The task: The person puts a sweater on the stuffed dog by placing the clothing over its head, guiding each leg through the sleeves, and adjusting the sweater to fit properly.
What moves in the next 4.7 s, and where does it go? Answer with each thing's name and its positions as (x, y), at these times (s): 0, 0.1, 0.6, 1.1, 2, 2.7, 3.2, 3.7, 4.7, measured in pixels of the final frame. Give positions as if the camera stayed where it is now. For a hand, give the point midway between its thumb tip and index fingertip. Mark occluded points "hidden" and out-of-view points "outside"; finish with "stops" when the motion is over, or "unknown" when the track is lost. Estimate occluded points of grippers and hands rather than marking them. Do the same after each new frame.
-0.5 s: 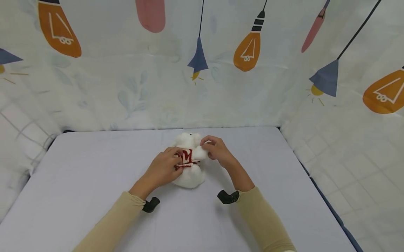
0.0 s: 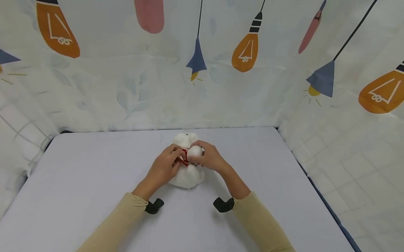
left hand: (174, 160) (175, 161) (175, 175) (168, 149) (174, 157) (185, 167) (172, 155) stops
right hand: (182, 154) (184, 154) (192, 151) (189, 152) (190, 157) (188, 159) (189, 162) (194, 161) (188, 154)

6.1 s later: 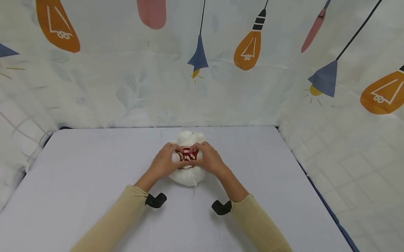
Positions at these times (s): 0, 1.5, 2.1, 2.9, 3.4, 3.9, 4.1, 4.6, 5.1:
white stuffed dog: (187, 160) (199, 151) (200, 144) (194, 144) (193, 141) (192, 138) stops
red and white striped sweater: (188, 155) (184, 153) (195, 154) (193, 151) (193, 147) stops
left hand: (178, 159) (176, 146) (180, 146) (172, 146) (179, 152) (178, 148) (178, 148) (180, 153) (182, 153)
right hand: (183, 159) (193, 150) (192, 143) (193, 147) (193, 150) (191, 150) (189, 150) (187, 147) (189, 155)

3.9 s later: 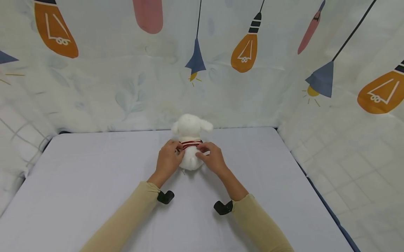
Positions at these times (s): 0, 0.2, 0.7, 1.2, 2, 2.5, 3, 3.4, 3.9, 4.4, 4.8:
white stuffed dog: (191, 140) (190, 140) (189, 140) (189, 140) (191, 145) (190, 147) (191, 149) (191, 144) (192, 151) (192, 149) (192, 147)
red and white striped sweater: (191, 145) (190, 145) (189, 145) (191, 147) (190, 155) (190, 159) (190, 161) (191, 153) (192, 163) (192, 160) (192, 158)
left hand: (176, 151) (177, 151) (178, 155) (181, 155) (174, 167) (172, 170) (172, 172) (173, 160) (172, 168) (178, 169) (181, 171)
right hand: (189, 152) (188, 152) (186, 149) (188, 157) (191, 163) (191, 167) (192, 169) (197, 158) (197, 165) (192, 166) (190, 167)

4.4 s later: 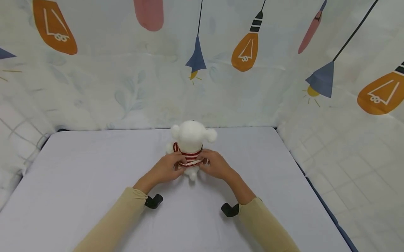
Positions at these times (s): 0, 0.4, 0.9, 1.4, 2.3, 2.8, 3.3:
red and white striped sweater: (191, 159) (192, 157) (191, 156) (190, 155) (192, 154) (194, 160) (197, 151)
left hand: (178, 168) (181, 170) (170, 163) (168, 155) (171, 150) (180, 163) (176, 162)
right hand: (192, 165) (190, 166) (198, 162) (198, 157) (189, 151) (192, 154) (192, 145)

